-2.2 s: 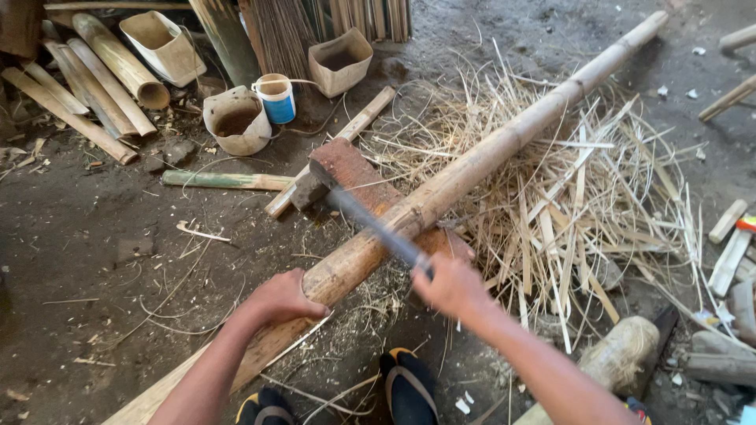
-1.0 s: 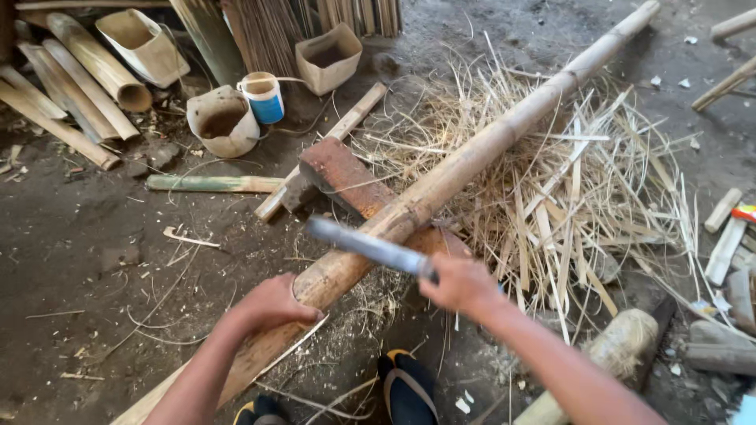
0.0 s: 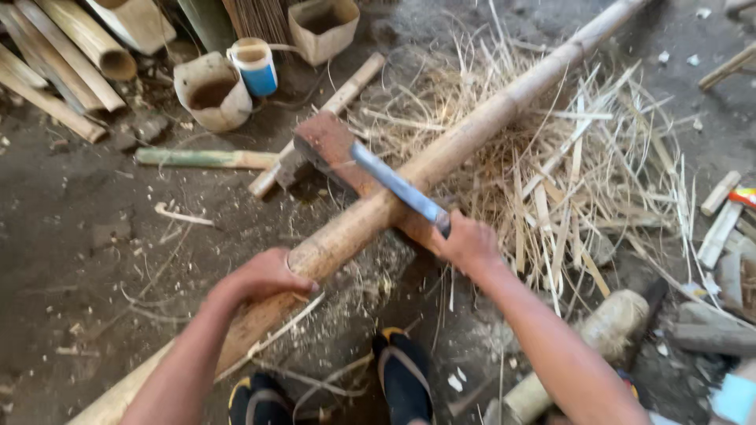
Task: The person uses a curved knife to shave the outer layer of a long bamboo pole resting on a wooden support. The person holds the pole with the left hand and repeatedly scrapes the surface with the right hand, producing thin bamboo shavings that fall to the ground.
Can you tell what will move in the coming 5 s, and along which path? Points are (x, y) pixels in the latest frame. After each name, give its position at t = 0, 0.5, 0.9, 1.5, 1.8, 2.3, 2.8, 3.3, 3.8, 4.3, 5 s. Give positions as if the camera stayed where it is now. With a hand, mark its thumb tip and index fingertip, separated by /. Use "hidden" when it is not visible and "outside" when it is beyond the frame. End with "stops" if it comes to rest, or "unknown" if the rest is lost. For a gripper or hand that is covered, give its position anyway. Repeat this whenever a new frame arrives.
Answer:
long bamboo pole: (390, 203) (392, 197) (406, 191) (405, 189) (400, 185) (404, 183) (412, 193) (404, 191) (403, 194) (401, 195) (407, 196)
curved steel knife: (404, 191) (415, 179) (488, 159) (359, 243) (433, 172) (435, 175) (402, 196) (391, 201) (413, 199) (392, 223) (477, 164)
left hand: (311, 296)/(301, 278) (313, 290)/(305, 275) (314, 289)/(307, 270) (313, 287)/(303, 276) (314, 283)/(309, 268) (307, 294)/(279, 261) (320, 309)/(286, 277) (327, 302)/(292, 275) (324, 301)/(292, 283) (321, 299)/(286, 279) (317, 294)/(290, 274)
right hand: (425, 249)/(441, 250) (432, 223)/(448, 232) (484, 201)/(492, 221) (408, 258)/(424, 257) (449, 217)/(465, 234) (456, 213)/(478, 217) (415, 235)/(441, 246) (419, 242)/(444, 249) (442, 230)/(461, 245) (431, 246)/(452, 259) (480, 200)/(489, 233)

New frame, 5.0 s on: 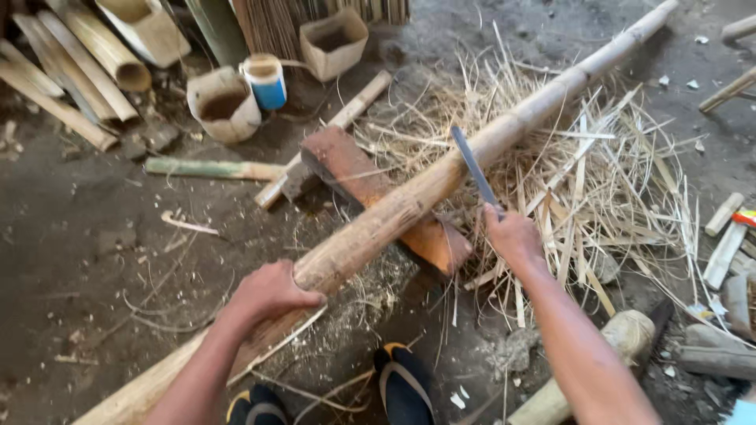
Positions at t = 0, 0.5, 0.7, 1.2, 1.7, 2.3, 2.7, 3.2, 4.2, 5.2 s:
curved steel knife: (477, 174) (362, 267) (429, 206) (385, 234) (365, 269) (456, 175) (409, 206) (385, 238) (396, 218) (407, 194)
left hand: (317, 299)/(289, 279) (330, 314)/(292, 291) (330, 316)/(292, 290) (325, 317)/(290, 291) (330, 311)/(293, 294) (321, 305)/(288, 287) (322, 315)/(293, 287) (331, 316)/(297, 286) (320, 303)/(291, 281) (314, 294)/(292, 279)
right hand: (479, 209)/(488, 242) (401, 277)/(429, 278) (437, 236)/(465, 249) (421, 257)/(447, 264) (415, 284)/(438, 283) (458, 209)/(478, 227) (428, 253)/(452, 262) (421, 268)/(444, 278) (422, 256)/(444, 268) (436, 223)/(453, 247)

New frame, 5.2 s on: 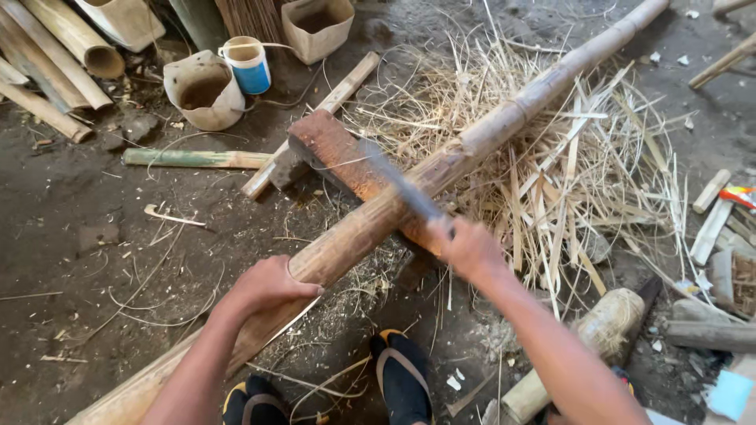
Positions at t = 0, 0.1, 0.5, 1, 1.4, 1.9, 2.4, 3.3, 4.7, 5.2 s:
curved steel knife: (409, 191) (376, 237) (432, 194) (369, 248) (370, 238) (391, 222) (413, 195) (404, 215) (380, 227) (372, 246)
left hand: (315, 293)/(293, 277) (314, 294)/(291, 279) (307, 310)/(279, 269) (311, 307)/(280, 271) (312, 307)/(279, 277) (313, 302)/(280, 274) (307, 299)/(276, 276) (302, 296)/(272, 256) (310, 302)/(278, 273) (311, 294)/(281, 268)
right hand: (438, 221)/(455, 245) (422, 256)/(444, 253) (455, 230)/(475, 246) (417, 263)/(440, 269) (414, 255)/(436, 263) (435, 245)/(455, 259) (427, 238)/(451, 247) (424, 263)/(451, 261) (416, 251)/(435, 267) (414, 265)/(435, 286)

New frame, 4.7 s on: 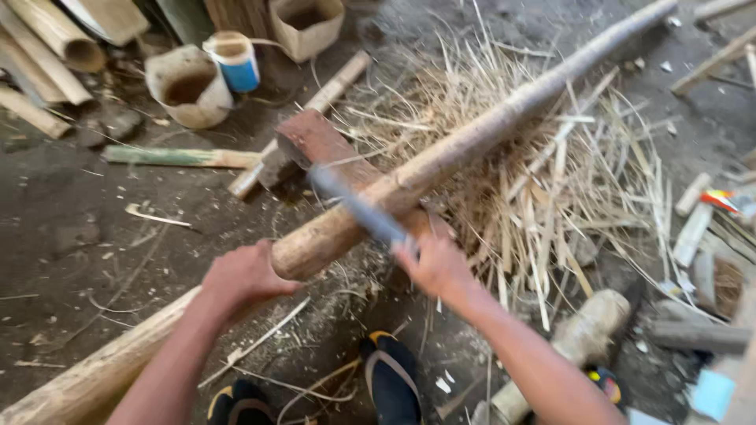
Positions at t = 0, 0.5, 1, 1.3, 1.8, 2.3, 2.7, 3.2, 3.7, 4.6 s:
curved steel knife: (369, 214) (361, 232) (396, 196) (398, 198) (379, 221) (409, 179) (404, 199) (394, 201) (363, 235) (392, 199)
left hand: (300, 290)/(266, 263) (301, 282)/(269, 257) (300, 276)/(273, 251) (297, 275)/(279, 253) (291, 273)/(275, 252) (304, 291)/(264, 254) (306, 294)/(269, 266) (307, 299)/(271, 265) (309, 300)/(272, 266) (304, 282)/(265, 261)
right hand: (405, 236)/(425, 252) (404, 250)/(425, 271) (433, 222)/(457, 232) (431, 230)/(441, 249) (422, 244)/(442, 250) (439, 218)/(450, 245) (422, 235)/(438, 256) (433, 226)/(450, 246) (408, 254)/(433, 254) (425, 221)/(446, 218)

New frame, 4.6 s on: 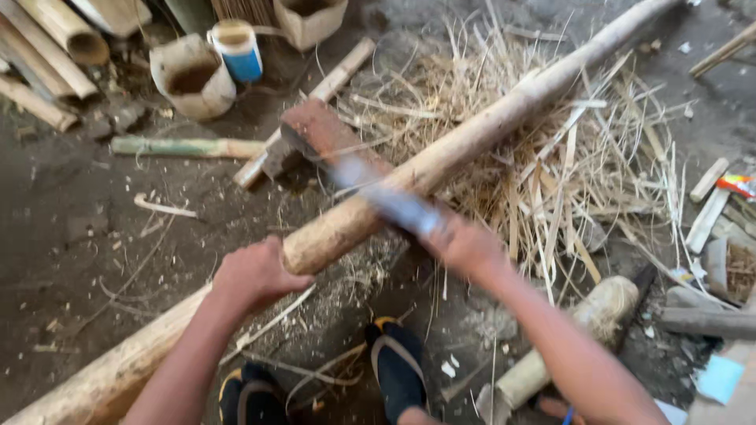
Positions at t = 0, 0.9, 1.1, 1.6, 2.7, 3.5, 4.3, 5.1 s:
long bamboo pole: (390, 194) (394, 189) (384, 193) (340, 225) (341, 227) (342, 232) (338, 226) (344, 227)
curved steel knife: (397, 204) (436, 188) (432, 191) (408, 194) (352, 229) (403, 171) (394, 180) (327, 280)
left hand: (310, 287)/(271, 266) (372, 241)/(350, 183) (361, 232)/(347, 202) (335, 265)/(308, 229) (285, 329)/(252, 290) stops
right hand: (430, 225)/(451, 222) (452, 230)/(457, 259) (448, 231)/(453, 257) (420, 228)/(440, 245) (378, 256)/(407, 262) (405, 217)/(433, 232) (404, 219)/(435, 229) (372, 282)/(401, 274)

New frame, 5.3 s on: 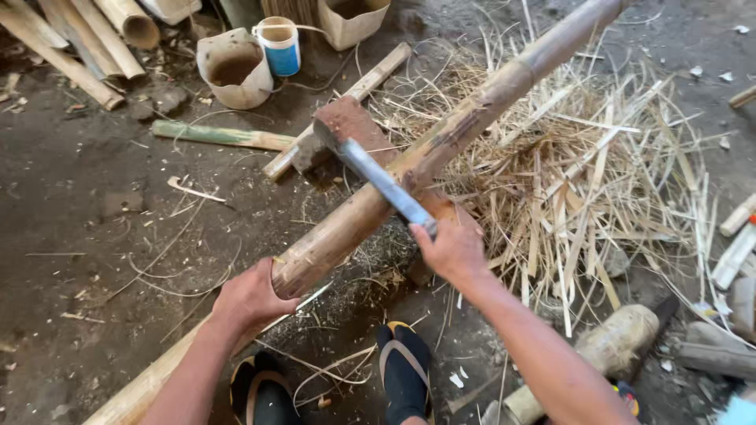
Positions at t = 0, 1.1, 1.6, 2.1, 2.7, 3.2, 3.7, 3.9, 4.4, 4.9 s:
long bamboo pole: (360, 215) (359, 215) (365, 214) (358, 211) (367, 217) (379, 215) (376, 214) (371, 210) (373, 213) (369, 207)
curved steel knife: (392, 190) (392, 209) (356, 246) (396, 187) (435, 177) (372, 219) (353, 255) (452, 156) (400, 192) (418, 165)
left hand: (293, 302)/(270, 266) (293, 303)/(272, 266) (301, 305)/(270, 261) (302, 305)/(273, 265) (301, 309)/(272, 265) (307, 317)/(273, 279) (305, 309)/(272, 273) (305, 305)/(271, 274) stops
right hand: (404, 234)/(427, 248) (430, 226)/(455, 237) (400, 248)/(428, 251) (411, 232)/(435, 246) (459, 211)/(480, 230) (393, 260)/(419, 273) (393, 268)/(420, 269) (456, 199)/(481, 217) (418, 229)/(446, 235) (438, 200)/(464, 216)

